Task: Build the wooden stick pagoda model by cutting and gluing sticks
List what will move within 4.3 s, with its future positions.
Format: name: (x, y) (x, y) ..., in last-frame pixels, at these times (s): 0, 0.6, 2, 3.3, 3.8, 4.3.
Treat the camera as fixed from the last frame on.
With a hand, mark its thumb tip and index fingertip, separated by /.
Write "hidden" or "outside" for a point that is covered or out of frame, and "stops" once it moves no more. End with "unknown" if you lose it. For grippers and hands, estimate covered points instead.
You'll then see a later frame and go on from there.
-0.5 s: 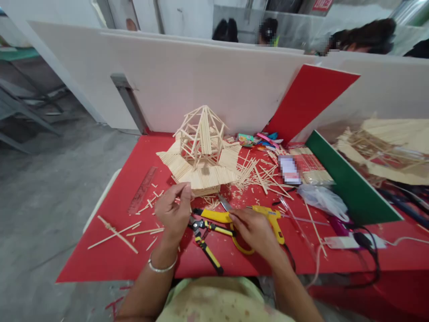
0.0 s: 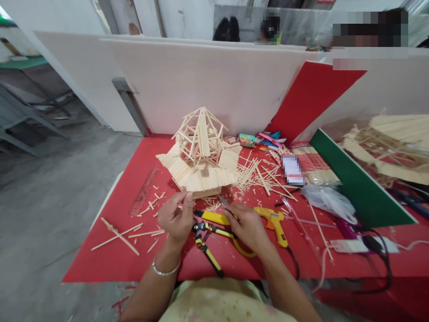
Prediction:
left hand: (189, 197)/(191, 196) (217, 216)/(219, 213) (227, 226)/(229, 226) (189, 195)/(191, 192) (195, 196)/(192, 195) (196, 198)/(193, 196)
right hand: (227, 213)/(222, 209) (245, 239)/(242, 229) (246, 236)/(243, 222) (228, 232)/(224, 223) (216, 229)/(213, 221) (213, 228)/(211, 220)

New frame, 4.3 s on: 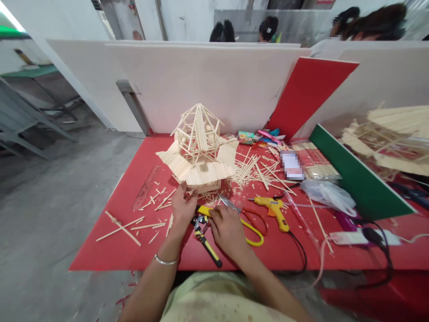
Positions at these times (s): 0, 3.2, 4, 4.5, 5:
short wooden stick: hidden hidden (194, 190) (194, 186) (203, 175)
right hand: (211, 220)/(210, 212) (215, 201)/(214, 180) (204, 191)/(206, 170) (203, 189)/(202, 177) (206, 176)/(207, 170)

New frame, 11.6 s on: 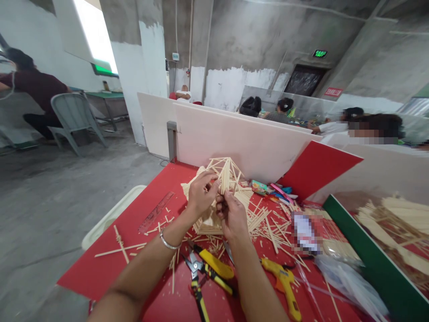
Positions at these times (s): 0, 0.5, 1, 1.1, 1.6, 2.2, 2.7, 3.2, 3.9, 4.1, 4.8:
left hand: (218, 181)/(221, 180) (218, 182)/(221, 180) (218, 181)/(221, 180) (218, 181)/(221, 180) (218, 181)/(221, 180) (218, 181)/(221, 180) (219, 181)/(221, 178) (221, 181)/(222, 170) stops

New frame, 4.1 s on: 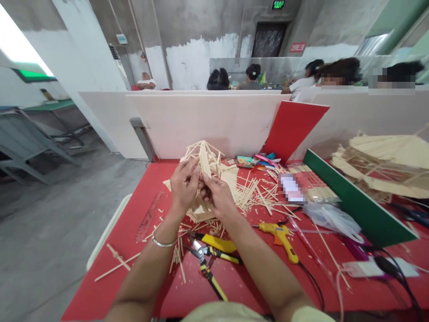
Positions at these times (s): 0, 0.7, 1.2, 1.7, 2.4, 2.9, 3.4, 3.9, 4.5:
scissors with yellow and red handles: (223, 234) (223, 234) (223, 234) (223, 234) (223, 234) (223, 234) (223, 234) (223, 234) (244, 256)
short wooden stick: (200, 172) (201, 172) (201, 173) (199, 174) (200, 174) (202, 179) (213, 245) (218, 241) (210, 246)
left hand: (198, 169)/(200, 159) (197, 168)/(200, 157) (197, 168)/(200, 163) (197, 168)/(199, 163) (197, 170)/(200, 164) (199, 169)/(202, 164) (208, 231)/(212, 226) (217, 242)/(221, 238) (210, 245)/(213, 243)
right hand: (204, 174)/(200, 180) (204, 176)/(203, 182) (203, 176)/(203, 183) (200, 176)/(202, 181) (200, 178)/(202, 183) (205, 184)/(207, 191) (216, 253)/(214, 261) (257, 262)/(253, 249) (262, 260)/(258, 237)

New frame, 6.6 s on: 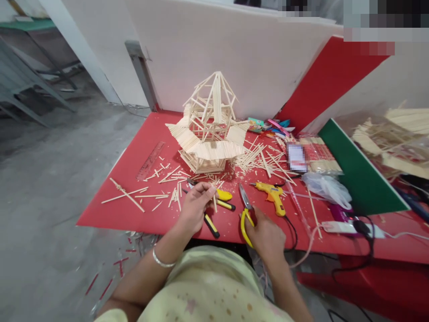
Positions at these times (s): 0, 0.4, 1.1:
scissors with yellow and red handles: (248, 212) (244, 202) (244, 202)
short wooden stick: (214, 199) (216, 196) (214, 123)
left hand: (216, 188)/(212, 191) (216, 181)/(212, 186) (205, 96)/(196, 94)
right hand: (248, 216)/(255, 207) (232, 209)/(229, 203) (212, 130)/(211, 146)

